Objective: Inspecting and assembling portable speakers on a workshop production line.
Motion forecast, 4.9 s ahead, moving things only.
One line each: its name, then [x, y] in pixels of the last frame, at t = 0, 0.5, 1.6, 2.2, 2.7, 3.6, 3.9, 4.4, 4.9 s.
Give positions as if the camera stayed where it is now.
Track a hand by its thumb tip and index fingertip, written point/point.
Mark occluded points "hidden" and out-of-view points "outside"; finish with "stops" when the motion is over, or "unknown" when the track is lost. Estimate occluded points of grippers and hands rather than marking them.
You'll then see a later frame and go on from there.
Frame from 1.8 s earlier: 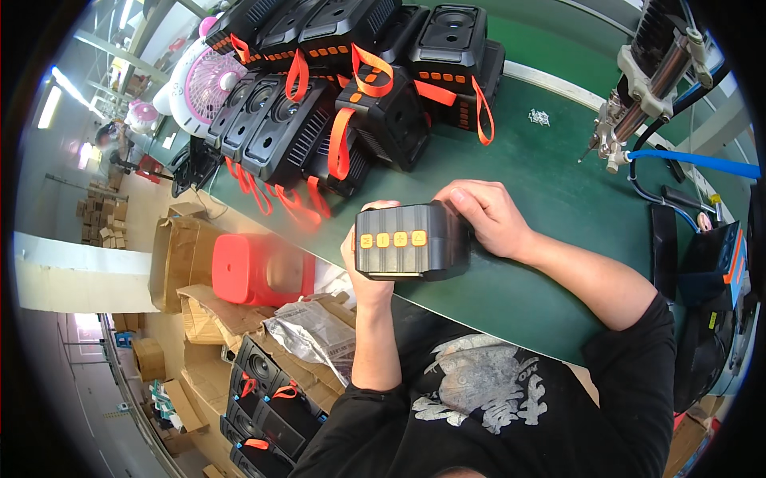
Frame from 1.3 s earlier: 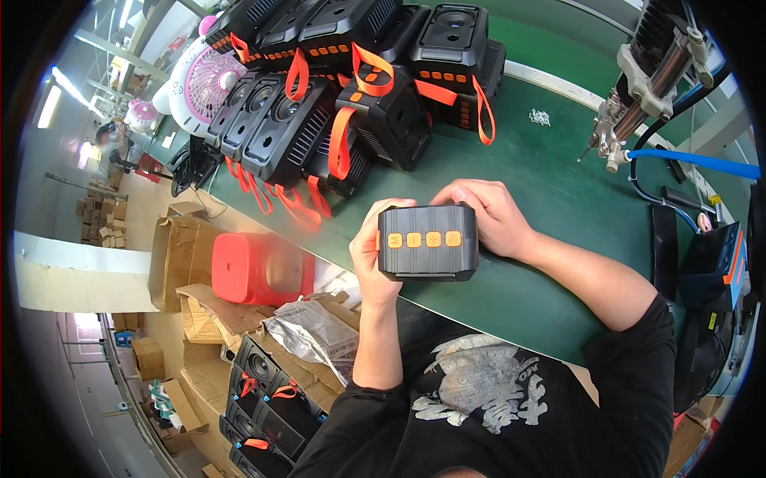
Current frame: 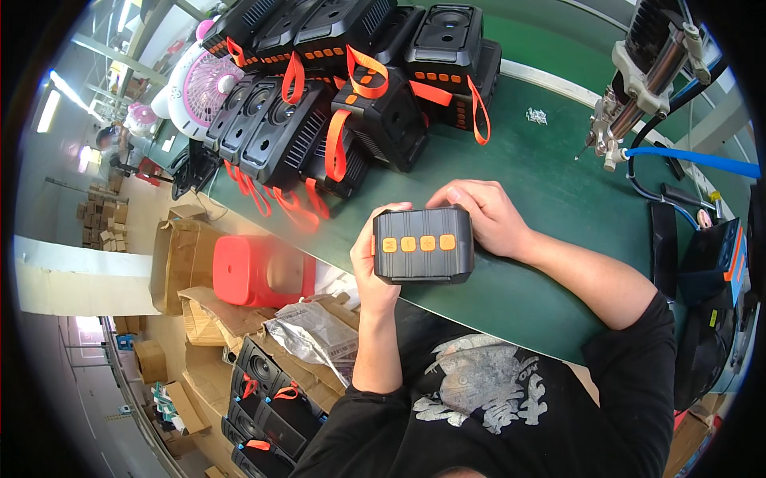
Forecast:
black portable speaker with orange buttons and strap: [423, 245] [397, 241] [423, 240] [413, 237] [412, 234] [411, 232] [408, 236] [411, 235] [415, 236]
left hand: [410, 241]/[401, 206] [377, 237]/[374, 209] [414, 238]/[401, 200] [396, 244]/[384, 207] [395, 242]/[377, 206] [391, 239]/[380, 212] [392, 243]/[378, 205] [386, 244]/[376, 220] [382, 258]/[357, 229]
right hand: [448, 190]/[437, 204] [449, 201]/[435, 213] [476, 213]/[431, 189] [439, 280]/[426, 186] [438, 276]/[428, 186] [437, 273]/[427, 185] [437, 272]/[426, 190] [440, 269]/[425, 189] [441, 267]/[426, 189]

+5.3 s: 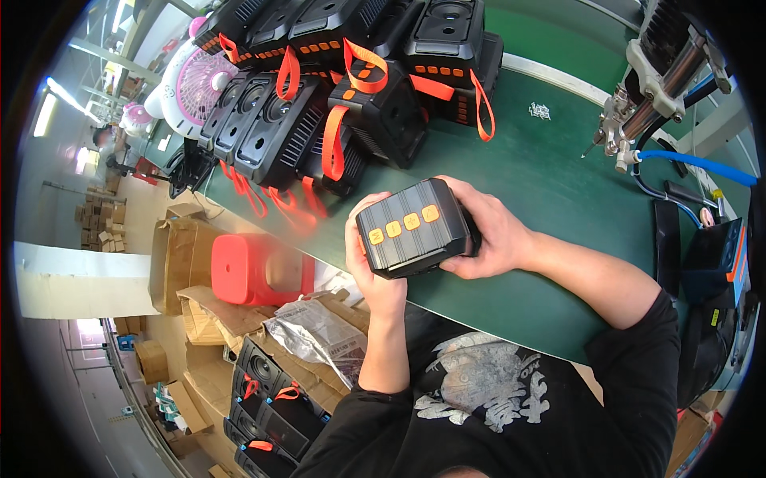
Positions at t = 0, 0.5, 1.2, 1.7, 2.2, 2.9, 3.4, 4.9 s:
black portable speaker with orange buttons and strap: [416, 228] [419, 225] [443, 207] [442, 207] [440, 208] [442, 210] [444, 217] [445, 225]
left hand: [394, 236]/[376, 207] [397, 228]/[382, 203] [406, 232]/[403, 193] [405, 229]/[402, 192] [404, 224]/[398, 192] [398, 231]/[399, 197] [387, 221]/[389, 200] [408, 241]/[384, 212]
right hand: [444, 266]/[431, 181] [443, 272]/[430, 171] [447, 262]/[434, 164] [442, 263]/[431, 162] [457, 264]/[432, 163] [443, 263]/[427, 168] [447, 269]/[430, 173] [450, 275]/[429, 179]

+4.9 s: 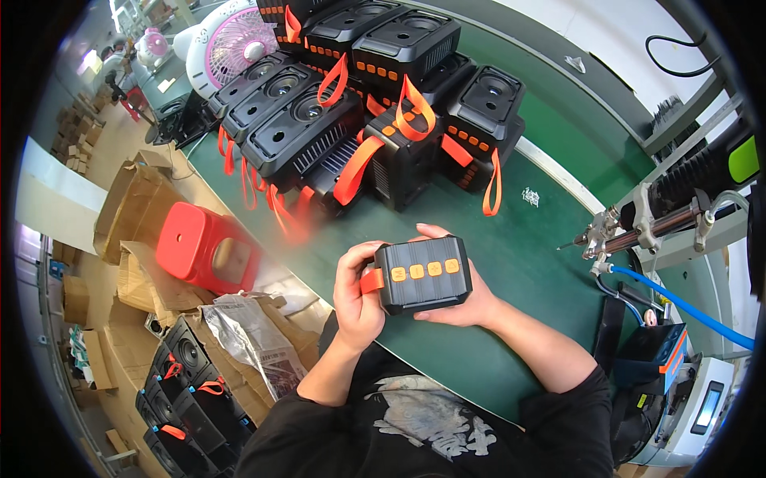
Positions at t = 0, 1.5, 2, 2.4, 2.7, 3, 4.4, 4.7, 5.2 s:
black portable speaker with orange buttons and strap: [424, 275] [416, 269] stops
left hand: [386, 279]/[372, 246] [366, 274]/[378, 244] stops

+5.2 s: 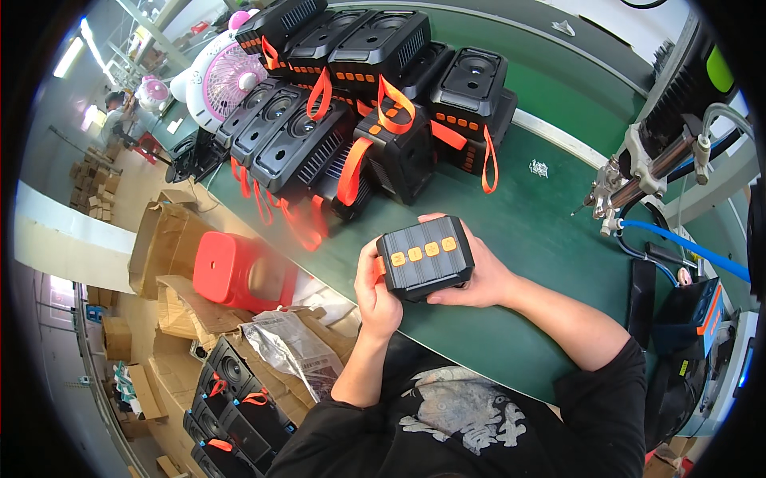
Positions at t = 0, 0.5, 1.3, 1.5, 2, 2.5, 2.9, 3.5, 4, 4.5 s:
left hand: [384, 273]/[387, 239] [393, 269]/[385, 240] [384, 270]/[387, 238] [385, 271]/[388, 239] [384, 271]/[389, 237] [382, 268]/[382, 234] [368, 238]/[365, 221] [391, 261]/[391, 234] [392, 267]/[397, 238] [397, 272]/[400, 238]

